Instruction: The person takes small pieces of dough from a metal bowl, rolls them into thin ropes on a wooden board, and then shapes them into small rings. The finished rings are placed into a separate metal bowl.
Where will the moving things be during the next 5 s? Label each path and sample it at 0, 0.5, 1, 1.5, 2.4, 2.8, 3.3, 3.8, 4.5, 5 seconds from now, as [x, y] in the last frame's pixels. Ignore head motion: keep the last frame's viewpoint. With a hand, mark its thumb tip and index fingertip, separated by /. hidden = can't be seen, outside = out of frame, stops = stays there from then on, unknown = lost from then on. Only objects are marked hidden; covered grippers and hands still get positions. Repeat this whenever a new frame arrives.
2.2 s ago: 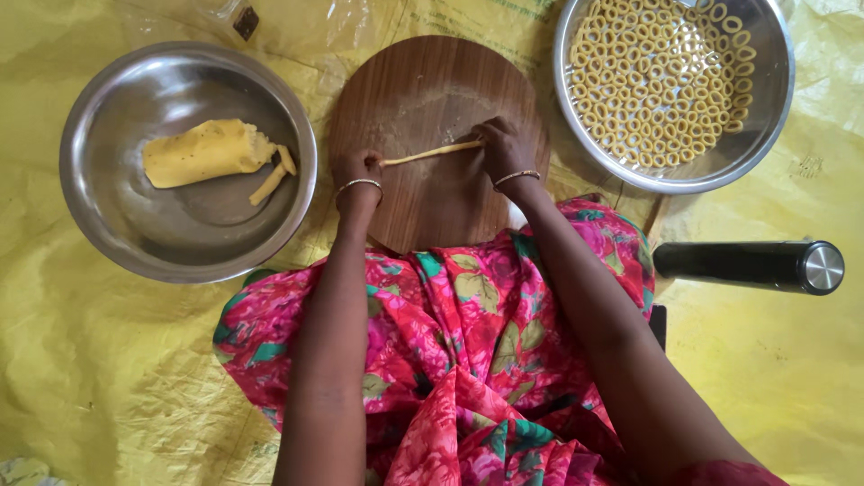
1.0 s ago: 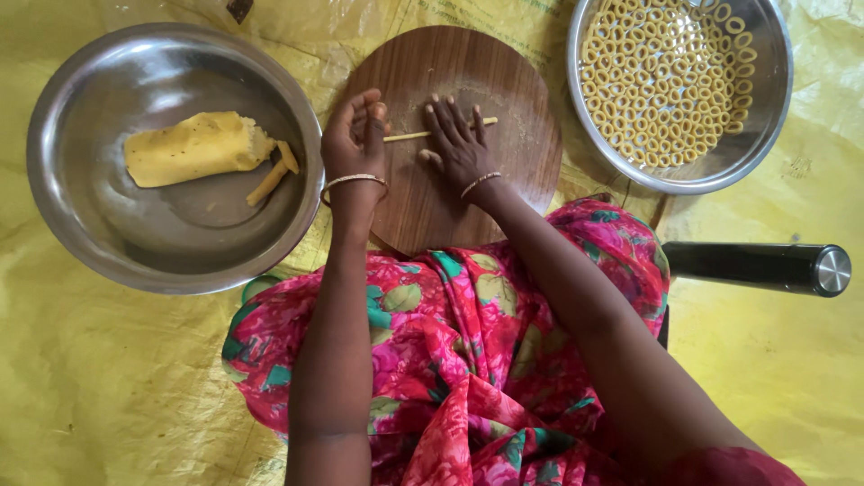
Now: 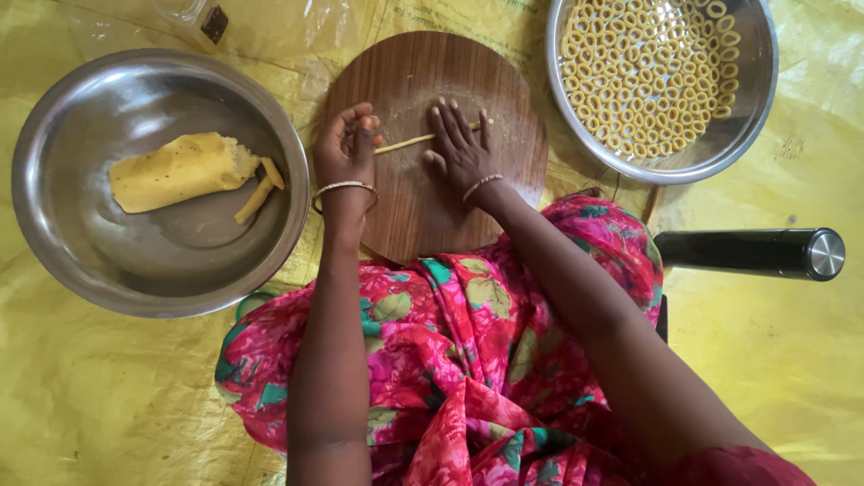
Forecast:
thin yellow dough rope: [431, 136] [435, 132] [439, 131] [444, 132] [454, 134] [457, 152] [458, 154] [461, 157] [463, 135] [432, 150]
left hand: [369, 115]/[368, 104] [374, 112]/[373, 102] [377, 112]/[377, 104] [379, 115]/[381, 108] [387, 127]/[385, 118] [388, 127]/[384, 118] [384, 135]/[382, 127] [389, 133]/[385, 121] [396, 157]/[392, 152] [362, 168]/[360, 159]
right hand: [429, 151]/[437, 109] [435, 147]/[448, 102] [443, 143]/[456, 98] [449, 148]/[467, 100] [467, 143]/[488, 92] [483, 179]/[503, 126] [490, 184]/[509, 132] [495, 193]/[516, 137] [538, 117]/[535, 101] [505, 133]/[502, 127]

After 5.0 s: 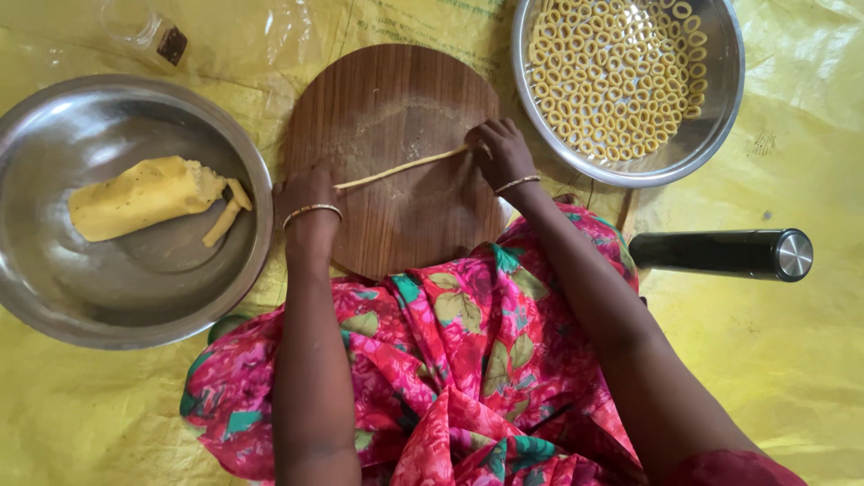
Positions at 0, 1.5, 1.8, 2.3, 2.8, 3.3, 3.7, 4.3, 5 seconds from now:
thin yellow dough rope: [404, 167] [411, 174] [413, 138] [416, 143] [419, 155] [419, 154] [420, 153] [419, 154] [412, 159]
left hand: [335, 187]/[332, 178] [342, 165]/[330, 147] [341, 165]/[333, 157] [342, 168]/[333, 159] [343, 167]/[335, 153] [345, 166]/[336, 152] [345, 167]/[334, 153] [347, 166]/[338, 154] [332, 165]/[322, 160]
right hand: [476, 148]/[472, 142] [457, 193]/[473, 144] [454, 154]/[476, 106] [472, 143]/[480, 103] [509, 135]/[495, 113] [513, 139]/[497, 124] [494, 152]/[482, 120] [420, 191]/[432, 144] [411, 199]/[418, 150]

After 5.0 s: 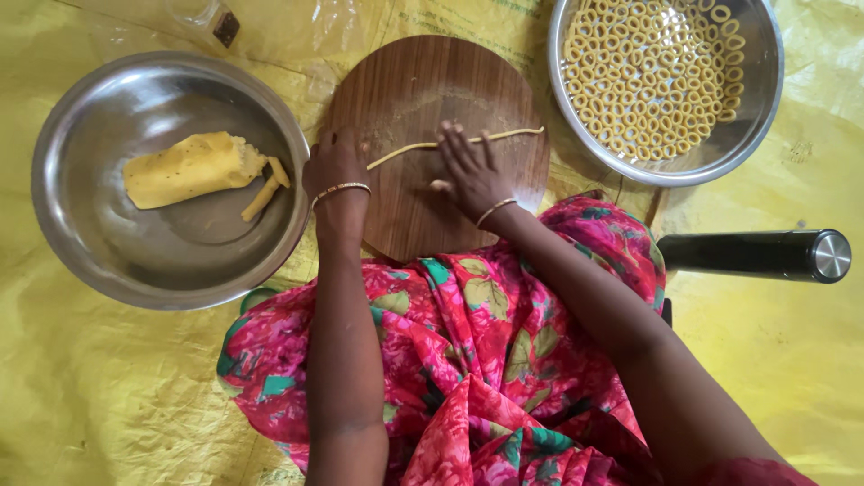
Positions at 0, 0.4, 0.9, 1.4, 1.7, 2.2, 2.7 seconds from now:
thin yellow dough rope: [440, 144] [448, 143] [467, 131] [480, 139] [487, 141] [483, 142] [496, 142]
left hand: [363, 147]/[353, 142] [350, 135]/[345, 126] [401, 156]/[410, 159] [428, 149]/[432, 148] [434, 153]/[437, 148] [438, 154]/[440, 150] [436, 156]/[431, 151]
right hand: [436, 185]/[445, 137] [381, 179]/[367, 164] [421, 181]/[422, 165] [457, 156]/[454, 153] [453, 159]/[451, 149] [469, 151]/[460, 140] [451, 165]/[449, 150]

